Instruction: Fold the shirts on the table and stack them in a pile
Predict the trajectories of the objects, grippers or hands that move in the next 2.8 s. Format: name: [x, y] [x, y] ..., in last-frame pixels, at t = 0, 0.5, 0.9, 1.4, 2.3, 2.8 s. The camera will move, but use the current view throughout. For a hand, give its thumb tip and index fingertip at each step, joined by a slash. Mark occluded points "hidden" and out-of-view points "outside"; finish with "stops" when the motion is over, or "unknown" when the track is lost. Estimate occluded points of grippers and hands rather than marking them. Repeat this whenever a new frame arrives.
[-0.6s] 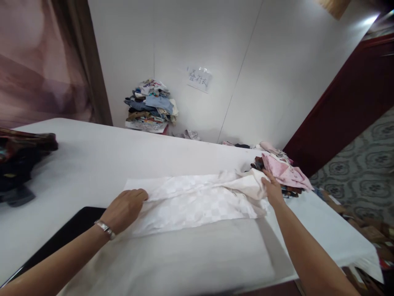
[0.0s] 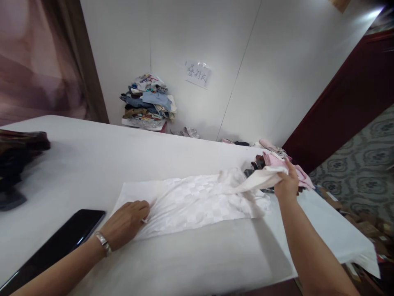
white satin shirt: [194, 202] [190, 203] [194, 204] [190, 203] [185, 203] [188, 200]
left hand: [140, 217]/[142, 224] [166, 187]/[165, 188] [172, 191]/[175, 187] unknown
right hand: [278, 172]/[285, 161] [216, 163]/[210, 157] [235, 176]/[227, 172] [237, 171]/[235, 172] [238, 169]/[238, 164] [244, 175]/[243, 173]

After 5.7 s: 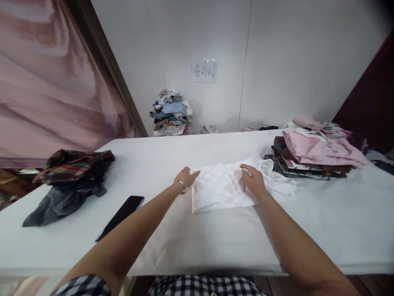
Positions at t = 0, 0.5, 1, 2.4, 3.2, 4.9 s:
white satin shirt: [231, 186] [207, 186] [200, 193] [198, 190] [218, 187] [213, 163]
left hand: [201, 172]/[192, 171] [175, 178]/[173, 171] [163, 188]/[158, 183] [161, 182]/[158, 173] [199, 181]/[198, 174] [188, 174]/[185, 154]
right hand: [244, 171]/[240, 166] [233, 181]/[227, 179] [251, 175]/[250, 173] [186, 202]/[187, 188] [215, 195]/[217, 176] [239, 180]/[234, 176]

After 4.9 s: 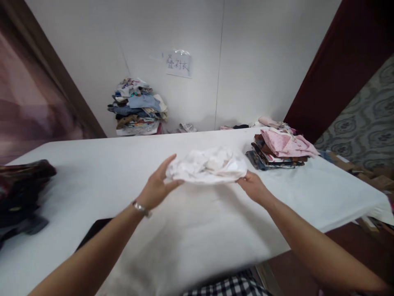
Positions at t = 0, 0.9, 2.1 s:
white satin shirt: [207, 165] [206, 206] [202, 203]
left hand: [181, 181]/[174, 157] [186, 192]/[184, 194] [209, 231]/[205, 208]
right hand: [235, 179]/[229, 175] [229, 190]/[226, 182] [216, 208]/[212, 189]

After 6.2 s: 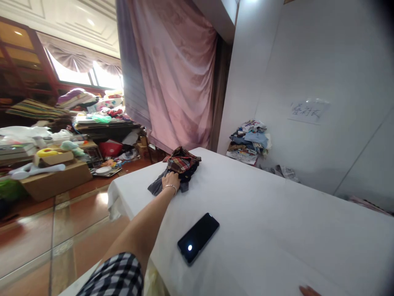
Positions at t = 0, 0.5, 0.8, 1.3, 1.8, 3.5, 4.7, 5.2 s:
gray shirt: [161, 184] [174, 182] [176, 149] [315, 258] [334, 279] outside outside [297, 272]
left hand: [181, 179]/[181, 178] [170, 173]/[165, 171] [191, 129]/[187, 131] outside outside [284, 236]/[277, 234] [328, 251]/[317, 233] [297, 181]/[291, 179]

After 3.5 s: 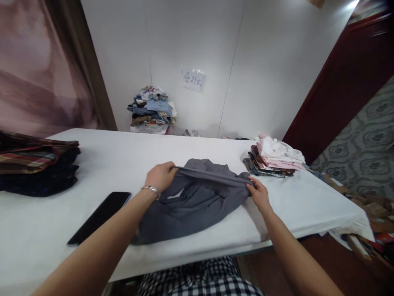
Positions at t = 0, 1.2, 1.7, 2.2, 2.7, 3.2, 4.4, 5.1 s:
gray shirt: [194, 197] [204, 201] [190, 186] [183, 168] [181, 169] [180, 192] [186, 187] [191, 188]
left hand: [176, 171]/[175, 173] [205, 168]/[202, 162] [181, 134]/[179, 134] [163, 153]/[160, 151] [160, 179]/[156, 180] [136, 180]/[133, 183] [160, 207]/[159, 202] [143, 168]/[146, 170]

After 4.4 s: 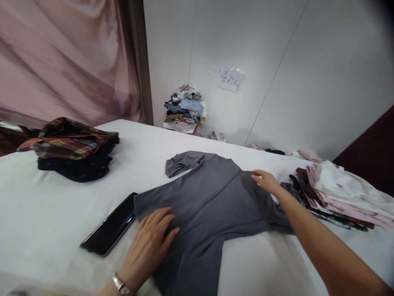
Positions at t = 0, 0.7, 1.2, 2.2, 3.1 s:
gray shirt: [206, 206] [211, 205] [220, 195] [216, 205] [208, 195]
left hand: [174, 227]/[174, 220] [165, 170]/[168, 173] [204, 245]/[204, 221] [171, 183]/[167, 178] [178, 171]/[175, 166]
right hand: [252, 176]/[250, 173] [238, 150]/[237, 150] [269, 193]/[267, 185] [271, 199]/[268, 196] [257, 181]/[258, 176]

